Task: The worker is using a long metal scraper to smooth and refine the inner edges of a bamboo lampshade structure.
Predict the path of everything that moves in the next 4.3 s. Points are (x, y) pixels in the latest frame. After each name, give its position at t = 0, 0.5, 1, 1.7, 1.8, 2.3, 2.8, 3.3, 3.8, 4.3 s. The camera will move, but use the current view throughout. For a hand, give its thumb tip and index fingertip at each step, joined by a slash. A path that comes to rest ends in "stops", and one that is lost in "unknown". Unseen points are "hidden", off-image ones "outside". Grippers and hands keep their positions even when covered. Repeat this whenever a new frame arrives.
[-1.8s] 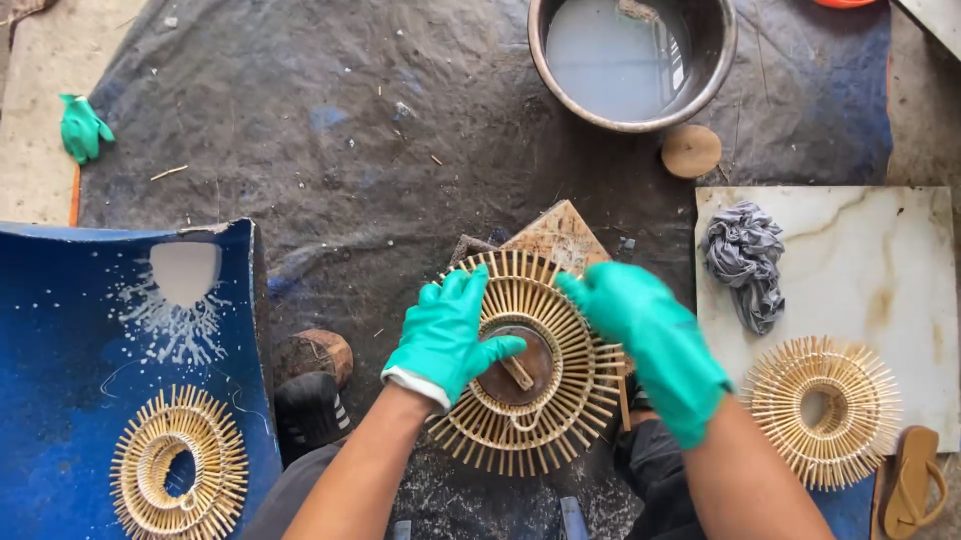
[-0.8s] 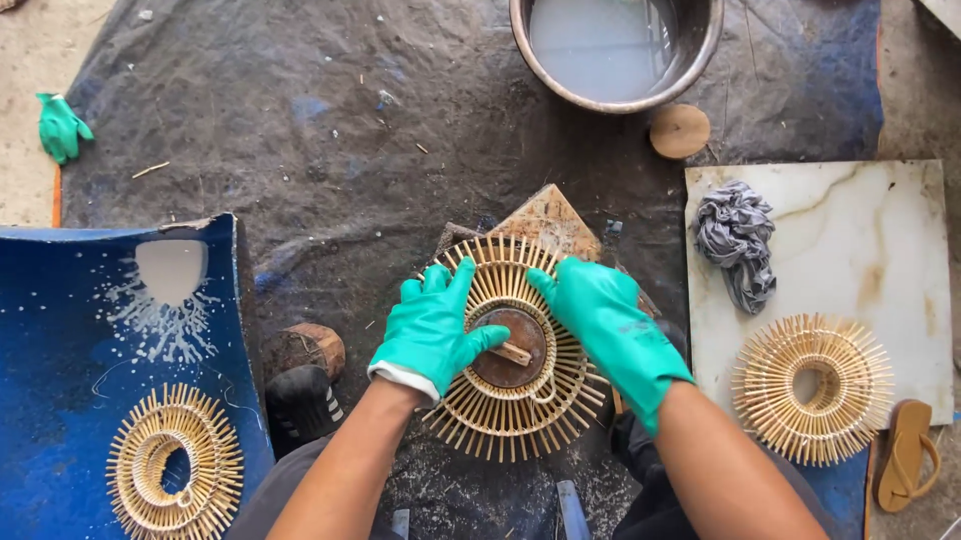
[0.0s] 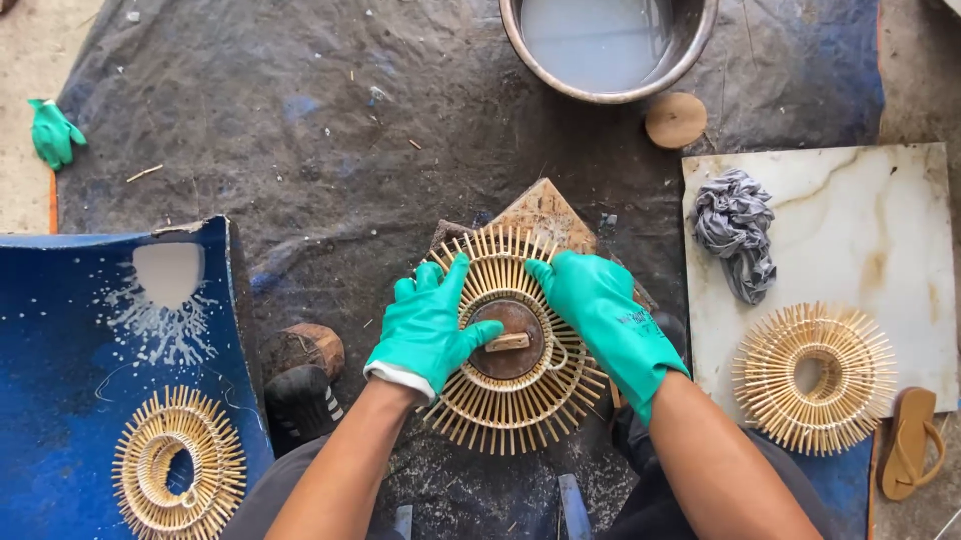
left hand: (494, 336)/(456, 255) (483, 318)/(441, 252) (495, 335)/(459, 256) (481, 343)/(440, 263) (476, 337)/(437, 263) (474, 311)/(438, 247) (491, 331)/(448, 247) (493, 334)/(450, 248) (475, 342)/(428, 261) (452, 336)/(421, 278)
right hand: (529, 264)/(559, 281) (562, 256)/(596, 282) (533, 249)/(562, 273) (538, 259)/(561, 270) (537, 251)/(563, 264) (589, 232)/(601, 270) (537, 277)/(563, 295) (526, 245)/(553, 253) (528, 267)/(559, 285) (530, 243)/(557, 258)

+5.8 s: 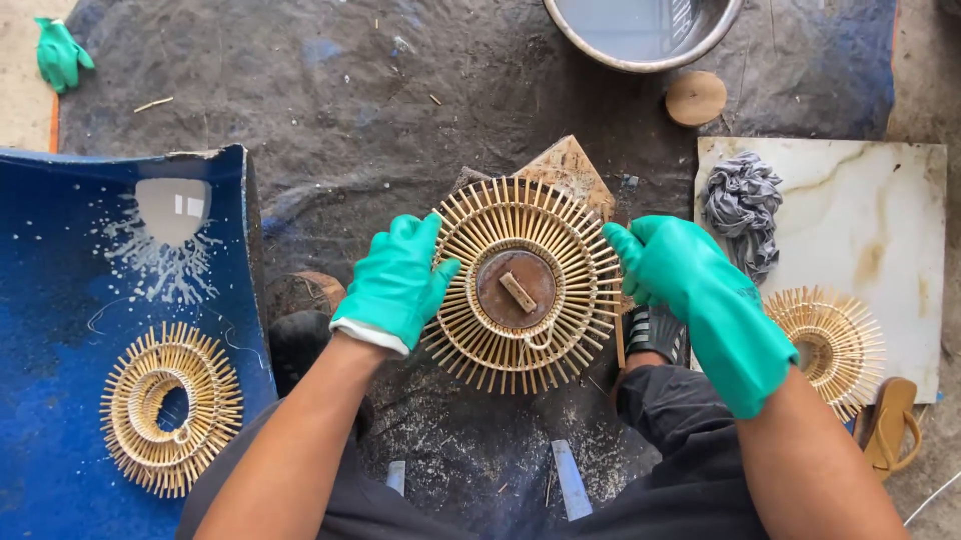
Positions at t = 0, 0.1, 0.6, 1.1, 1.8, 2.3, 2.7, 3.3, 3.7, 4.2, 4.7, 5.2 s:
round bamboo lampshade: (517, 285) (520, 283) (498, 294) (509, 285) (503, 278) (509, 277) (503, 283) (525, 295) (529, 287) (512, 286) stops
long metal scraper: (625, 207) (625, 207) (625, 207) (625, 207) (804, 373) (757, 368) (677, 319) (723, 268) (705, 324) (771, 354) (645, 335) (691, 322)
thin bamboo stick: (620, 333) (620, 333) (620, 333) (620, 333) (744, 383) (684, 419) (696, 361) (714, 279) (619, 364) (628, 396) (632, 383) (683, 373)
brown disc with wooden peg: (517, 289) (520, 290) (517, 320) (538, 309) (532, 294) (545, 298) (548, 291) (590, 319) (580, 322) (566, 326) stops
left hand: (458, 274)/(438, 221) (447, 261)/(431, 212) (511, 328)/(507, 272) (529, 340)/(524, 280) (534, 324)/(515, 276) (530, 329)/(531, 273) (527, 328)/(531, 270) (614, 342)/(609, 263) (572, 322)/(577, 299) (538, 328)/(548, 303) (572, 355)/(588, 327) (600, 344)/(583, 320)
right hand: (607, 232)/(627, 268) (606, 245)/(634, 277) (612, 327)/(642, 315) (571, 359)/(590, 356) (729, 410)/(694, 369) (713, 381)/(693, 364) (662, 314)/(669, 298) (701, 312)/(695, 311) (674, 391)/(665, 357) (746, 435)/(730, 381) (636, 390)/(628, 381) (676, 351)/(671, 354)

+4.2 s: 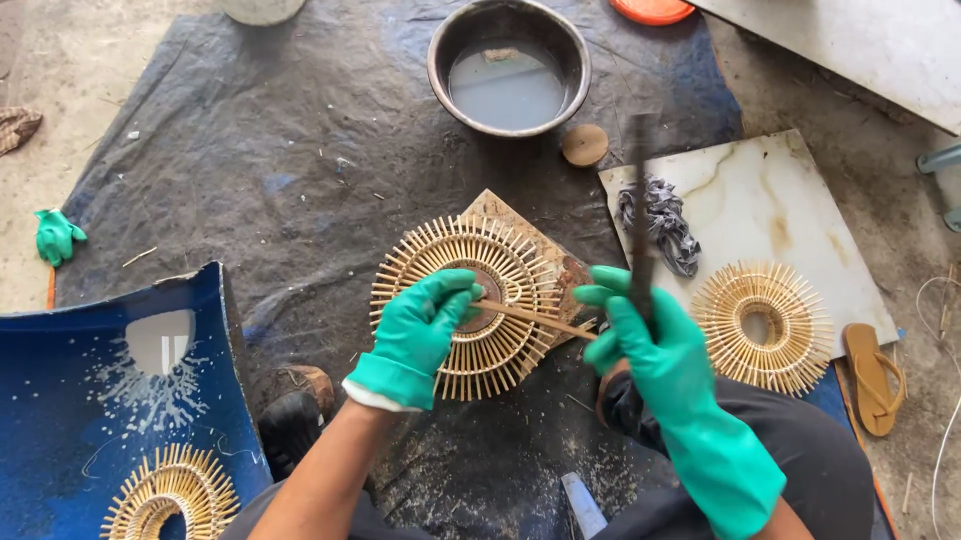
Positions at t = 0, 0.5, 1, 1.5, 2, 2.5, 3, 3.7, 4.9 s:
round bamboo lampshade: (464, 306) (464, 306) (464, 306) (464, 306) (454, 291) (451, 288) (451, 285) (452, 298) (460, 289)
long metal scraper: (641, 262) (569, 295) (605, 276) (589, 279) (597, 292) (581, 284) (578, 281) (579, 278) (581, 415)
thin bamboo stick: (541, 320) (545, 315) (592, 305) (567, 305) (591, 321) (579, 306) (582, 303) (584, 301) (588, 395)
brown disc with wooden peg: (479, 300) (479, 300) (479, 300) (479, 300) (473, 274) (470, 271) (473, 269) (471, 284) (474, 276)
left hand: (468, 298)/(471, 279) (489, 300)/(496, 277) (518, 297)/(506, 289) (506, 296)/(514, 283) (476, 306)/(459, 253) (480, 308)/(457, 254) (477, 308)/(458, 253) (475, 326)/(462, 264) (483, 312)/(462, 260)
right hand: (615, 304)/(602, 277) (555, 323)/(557, 328) (586, 293)/(591, 303) (575, 302)/(571, 297) (586, 313)/(598, 320) (569, 298)/(578, 306) (570, 296)/(580, 308) (570, 294)/(577, 298) (570, 395)/(537, 403)

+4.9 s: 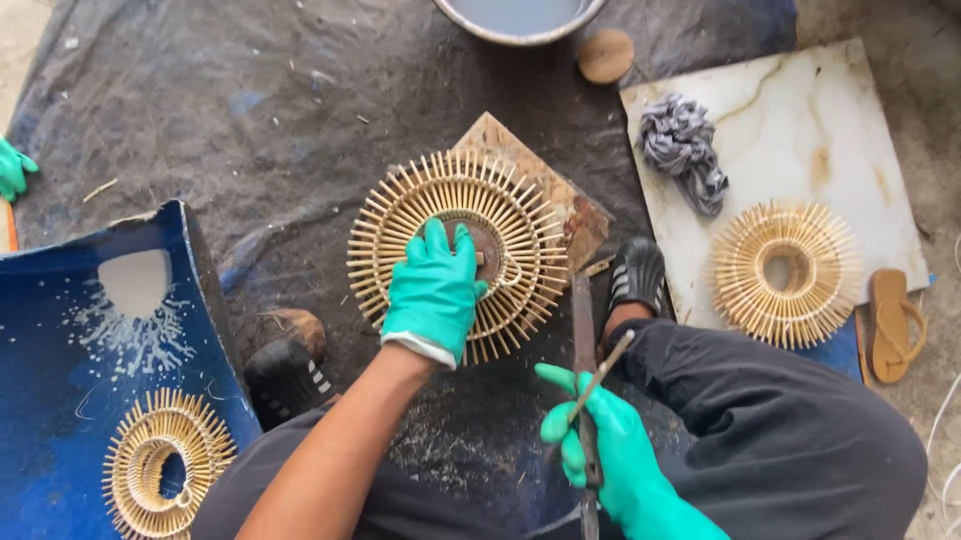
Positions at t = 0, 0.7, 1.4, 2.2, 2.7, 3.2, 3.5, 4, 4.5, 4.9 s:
round bamboo lampshade: (458, 255) (455, 267) (449, 269) (446, 268) (434, 258) (431, 259) (436, 256) (433, 256) (440, 260) (444, 260)
long metal scraper: (586, 405) (667, 253) (605, 231) (723, 185) (585, 219) (586, 226) (589, 225) (591, 377) (580, 391) (578, 388)
thin bamboo stick: (595, 382) (642, 264) (612, 256) (611, 217) (588, 250) (588, 258) (590, 252) (567, 386) (566, 407) (560, 400)
brown disc with wooden peg: (473, 251) (467, 259) (462, 266) (455, 263) (450, 254) (447, 254) (445, 247) (439, 246) (447, 250) (454, 251)
left hand: (483, 287)/(460, 228) (478, 295)/(444, 228) (456, 304)/(449, 232) (475, 299)/(444, 250) (461, 292)/(436, 229) (449, 294)/(440, 232) (455, 290)/(444, 233) (458, 284)/(439, 230) (459, 292)/(452, 240) (438, 289)/(464, 241)
right hand: (576, 384)/(539, 386) (630, 258)/(640, 261) (580, 252)/(607, 241) (640, 205)/(633, 203) (561, 245)/(581, 240) (563, 251)/(581, 256) (568, 244)/(591, 246) (575, 357)/(554, 354) (564, 385)/(542, 373) (563, 370)/(542, 360)

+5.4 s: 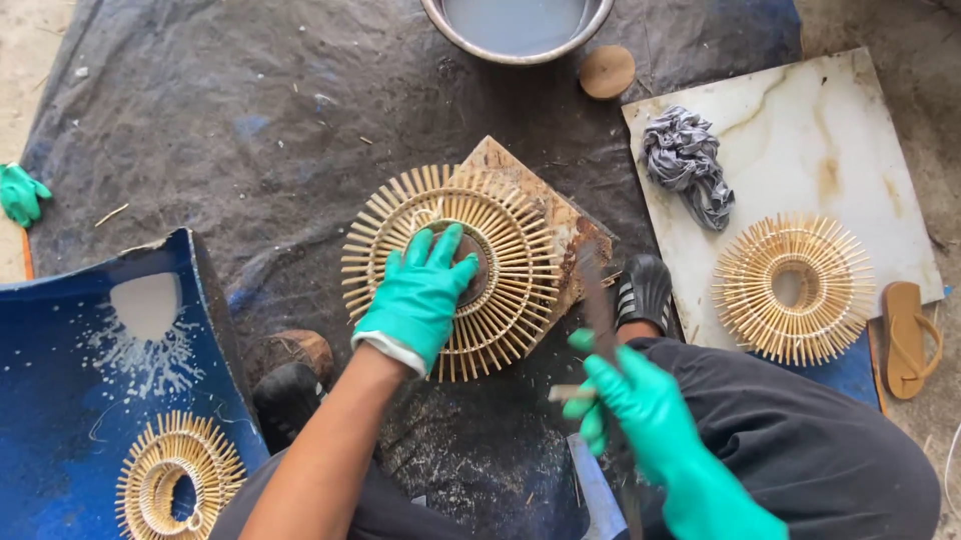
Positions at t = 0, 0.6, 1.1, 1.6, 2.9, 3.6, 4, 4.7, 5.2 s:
long metal scraper: (608, 368) (605, 250) (617, 245) (594, 252) (766, 286) (714, 323) (649, 249) (693, 235) (701, 261)
thin bamboo stick: (574, 393) (605, 273) (614, 272) (606, 283) (625, 314) (567, 328) (618, 284) (561, 292) (537, 302)
brown disc with wooden peg: (463, 262) (460, 262) (459, 267) (461, 270) (464, 279) stops
left hand: (440, 293)/(473, 256) (469, 300)/(442, 239) (468, 309)/(442, 249) (462, 312)/(451, 251) (472, 314)/(448, 254) (455, 307)/(451, 263) (471, 317)/(434, 251) (456, 319)/(435, 252) (456, 319)/(440, 252)
right hand: (591, 362)/(581, 344) (583, 268)/(605, 266) (591, 264)/(611, 262) (580, 276)/(602, 275) (662, 282)/(650, 266) (580, 308)/(568, 296) (591, 276)/(608, 280) (579, 281)/(581, 280) (568, 277)/(575, 264)

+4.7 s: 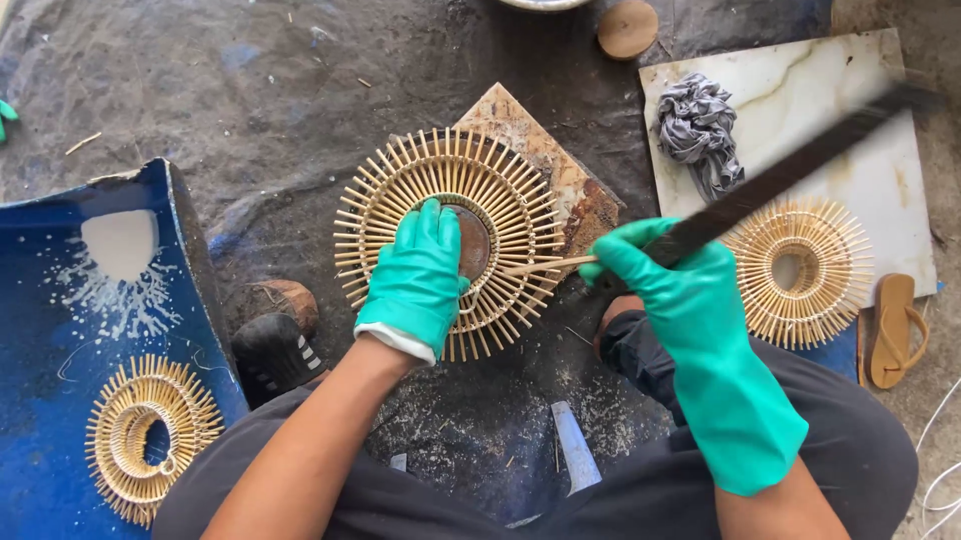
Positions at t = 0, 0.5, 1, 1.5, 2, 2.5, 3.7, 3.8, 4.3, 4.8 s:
round bamboo lampshade: (449, 243) (454, 244) (448, 237) (446, 235) (444, 236) (444, 229) (444, 237) (449, 235) (479, 258) (465, 270)
long metal scraper: (728, 210) (738, 238) (625, 218) (644, 207) (623, 211) (626, 204) (590, 362) (620, 351) (621, 258) (606, 267)
thin bamboo stick: (578, 261) (554, 269) (611, 253) (614, 245) (606, 245) (610, 237) (600, 371) (623, 350) (602, 294) (561, 293)
brown disc with wooden peg: (463, 245) (467, 245) (461, 238) (458, 234) (459, 232) (456, 222) (457, 228) (457, 225) (478, 250) (462, 262)
left hand: (462, 282)/(445, 209) (462, 282)/(451, 210) (465, 280)/(443, 207) (459, 272)/(447, 210) (462, 274)/(453, 209) (457, 264)/(466, 207) (438, 269)/(478, 232) (453, 254)/(479, 227) (460, 359)/(485, 323) (428, 352)/(451, 319)
right hand: (599, 250)/(600, 249) (591, 245)/(598, 232) (575, 241)/(594, 244) (585, 235)/(606, 241) (574, 235)/(595, 239) (573, 228)/(597, 233) (581, 335)/(537, 369) (606, 318)/(558, 353) (628, 224)/(605, 237) (609, 238)/(582, 253)

